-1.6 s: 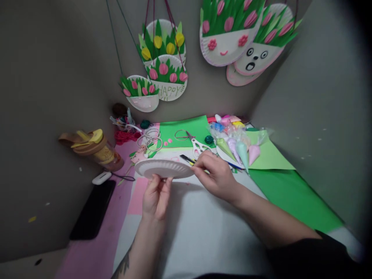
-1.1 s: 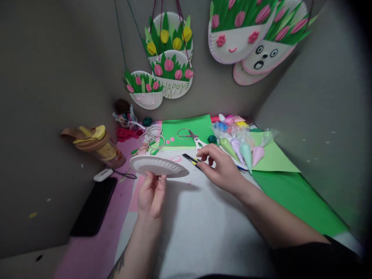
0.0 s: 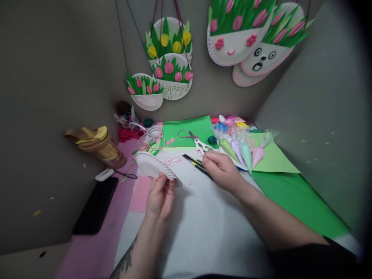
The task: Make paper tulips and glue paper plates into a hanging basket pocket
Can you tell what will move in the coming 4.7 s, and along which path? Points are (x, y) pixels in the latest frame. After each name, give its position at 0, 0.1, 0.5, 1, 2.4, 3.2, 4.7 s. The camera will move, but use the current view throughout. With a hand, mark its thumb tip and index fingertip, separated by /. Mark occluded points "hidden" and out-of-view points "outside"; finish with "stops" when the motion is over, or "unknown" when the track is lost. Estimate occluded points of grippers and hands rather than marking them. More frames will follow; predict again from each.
white paper plate pocket: (158, 167) (158, 168) (159, 168) (157, 170) (65, 189) (158, 138) (179, 139)
pink hot glue gun: (144, 148) (144, 148) (144, 148) (144, 148) (137, 158) (248, 148) (216, 139)
left hand: (163, 173)/(161, 167) (164, 173)/(160, 163) (173, 177)/(167, 163) (172, 178)/(170, 178) (92, 184)/(89, 182) (162, 143)/(159, 139) (181, 143)/(177, 140)
right hand: (205, 159)/(213, 170) (200, 160)/(211, 170) (186, 185)/(186, 185) (205, 159)/(216, 173) (140, 164)/(142, 150) (225, 166)/(216, 169) (215, 161)/(209, 149)

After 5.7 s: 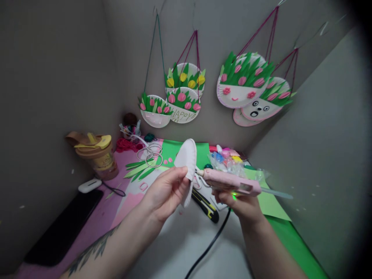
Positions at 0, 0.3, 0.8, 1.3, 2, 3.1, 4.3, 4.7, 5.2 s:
white paper plate pocket: (186, 165) (187, 166) (186, 165) (186, 165) (171, 154) (161, 146) (181, 162) (185, 164) (188, 165)
pink hot glue gun: (231, 183) (232, 184) (231, 183) (230, 184) (232, 184) (223, 182) (229, 183) (229, 183) (233, 182)
right hand: (218, 197)/(212, 183) (218, 198)/(210, 183) (219, 199)/(212, 181) (218, 198)/(211, 186) (217, 194)/(212, 185) (211, 192)/(211, 191) (214, 195)/(213, 194) (216, 194)/(211, 188) (219, 193)/(214, 186)

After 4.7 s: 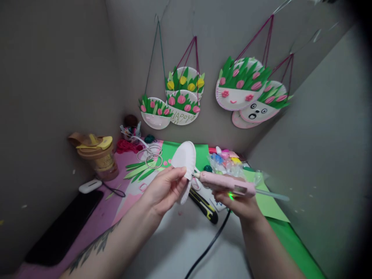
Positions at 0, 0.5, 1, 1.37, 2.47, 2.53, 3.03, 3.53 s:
white paper plate pocket: (184, 165) (187, 166) (187, 165) (187, 165) (173, 153) (173, 153) (186, 164) (192, 166)
pink hot glue gun: (227, 184) (231, 183) (231, 182) (231, 186) (229, 185) (231, 183) (245, 173) (220, 174)
left hand: (188, 170)/(182, 168) (188, 172)/(182, 169) (186, 172)/(181, 168) (190, 171)/(181, 167) (191, 168)/(176, 151) (191, 168)/(175, 151) (181, 180)/(185, 182) (183, 193)/(191, 188)
right hand: (214, 194)/(210, 188) (217, 193)/(212, 186) (217, 192)/(212, 187) (217, 194)/(213, 192) (217, 192)/(211, 185) (217, 192)/(211, 185) (221, 180)/(221, 168) (205, 185)/(201, 178)

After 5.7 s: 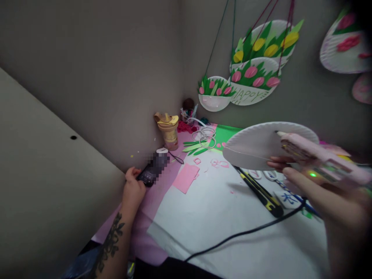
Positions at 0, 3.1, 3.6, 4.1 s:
white paper plate pocket: (267, 146) (227, 130) (234, 140) (243, 146)
pink hot glue gun: (323, 159) hidden hidden (312, 169)
left hand: (139, 182)/(135, 168) (224, 138)/(227, 135) (238, 132)/(235, 133) (246, 138)/(244, 139)

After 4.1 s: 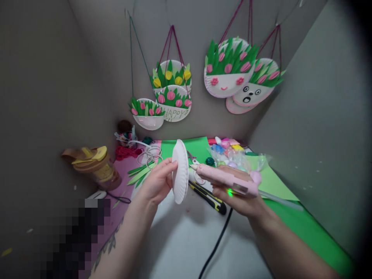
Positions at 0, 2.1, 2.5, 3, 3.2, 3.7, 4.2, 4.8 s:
white paper plate pocket: (180, 170) (171, 168) (171, 168) (167, 166) stops
pink hot glue gun: (228, 180) (217, 176) (217, 177) (212, 184) stops
left hand: (179, 162)/(180, 163) (173, 158)/(169, 157) (172, 158)/(168, 157) (166, 156)/(163, 155) stops
right hand: (211, 190)/(202, 177) (208, 186)/(203, 180) (208, 186)/(202, 181) (205, 191)/(197, 186) (204, 190)/(194, 182) (205, 189)/(197, 182) (203, 191)/(199, 189) (204, 191)/(199, 188)

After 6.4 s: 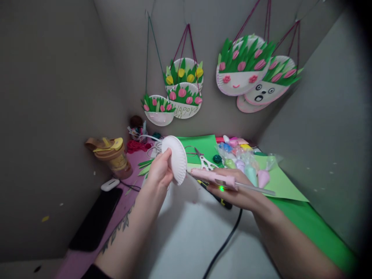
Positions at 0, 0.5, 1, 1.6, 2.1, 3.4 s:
white paper plate pocket: (175, 160) (177, 160) (178, 161) (185, 168) (192, 173) (182, 159)
pink hot glue gun: (214, 178) (215, 176) (218, 175) (216, 186) (216, 186) (227, 174)
left hand: (171, 149)/(174, 146) (173, 149)/(176, 146) (174, 150)/(176, 146) (184, 155)/(187, 156) (190, 154)/(197, 154) (179, 148)/(178, 152)
right hand: (209, 185)/(213, 187) (210, 184)/(210, 184) (211, 183)/(209, 183) (208, 195)/(205, 192) (207, 196)/(205, 193) (217, 179)/(209, 170)

